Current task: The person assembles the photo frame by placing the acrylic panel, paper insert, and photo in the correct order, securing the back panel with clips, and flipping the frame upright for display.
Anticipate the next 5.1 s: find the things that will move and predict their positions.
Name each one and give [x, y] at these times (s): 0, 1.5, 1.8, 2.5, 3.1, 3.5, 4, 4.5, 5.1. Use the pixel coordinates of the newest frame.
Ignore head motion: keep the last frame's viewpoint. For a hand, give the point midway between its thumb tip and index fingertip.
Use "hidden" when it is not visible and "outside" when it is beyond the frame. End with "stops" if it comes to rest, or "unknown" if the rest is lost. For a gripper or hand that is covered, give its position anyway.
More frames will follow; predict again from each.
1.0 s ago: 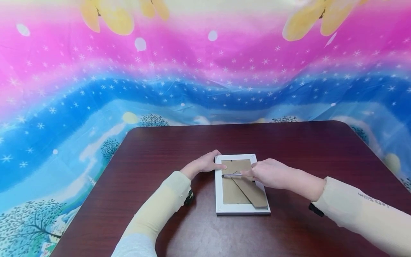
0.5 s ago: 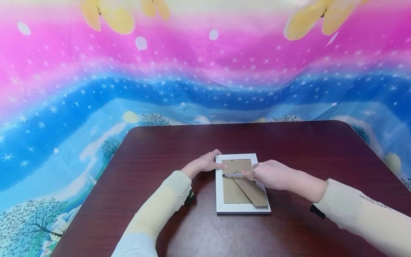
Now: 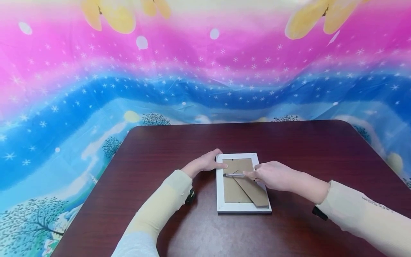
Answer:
screwdriver with black and yellow handle: [259, 175] [264, 178] [270, 178] [280, 199] stops
right hand: [254, 178] [257, 179] [263, 179] [274, 201] [273, 205] [272, 205] stops

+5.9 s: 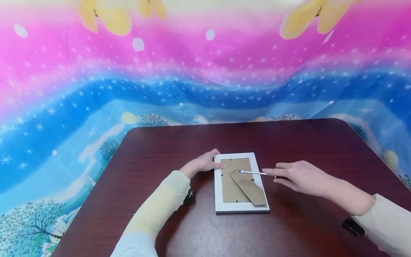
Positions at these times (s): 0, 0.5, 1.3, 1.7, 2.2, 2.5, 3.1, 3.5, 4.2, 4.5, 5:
screwdriver with black and yellow handle: [279, 176] [286, 162] [295, 160] stops
left hand: [225, 162] [224, 162] [224, 162] [224, 162] [224, 162] [224, 163] [224, 163] [224, 162] [224, 162] [224, 162] [214, 169]
right hand: [272, 178] [286, 166] [292, 161] [292, 162] [292, 164] [292, 164] [293, 164] [292, 164] [291, 156] [284, 156] [269, 170]

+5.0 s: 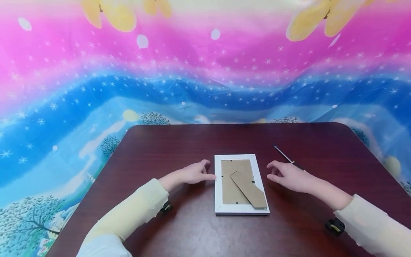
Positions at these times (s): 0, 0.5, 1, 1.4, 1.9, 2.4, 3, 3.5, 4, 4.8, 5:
left hand: [215, 170] [217, 183] [220, 185] [221, 190] [224, 187] [220, 180] [227, 180] [230, 179] [235, 174] [239, 174] [242, 177]
right hand: [270, 173] [262, 178] [258, 177] [257, 177] [256, 177] [258, 177] [259, 177] [258, 175] [259, 162] [250, 137] [248, 136]

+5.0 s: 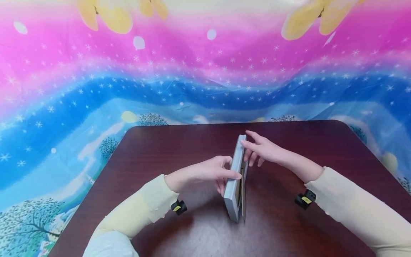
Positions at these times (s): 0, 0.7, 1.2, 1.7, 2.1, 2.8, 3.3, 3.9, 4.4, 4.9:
rectangular photo frame: [238, 176] [242, 177] [244, 176] [240, 171] [241, 159] [237, 158] [235, 162] [237, 168] stops
left hand: [241, 175] [248, 178] [241, 171] [227, 162] [225, 158] [220, 159] [217, 160] [220, 165] [221, 168] [222, 168]
right hand: [246, 135] [243, 140] [248, 143] [254, 137] [262, 129] [256, 137] [257, 153] [257, 161] [258, 163] [257, 165]

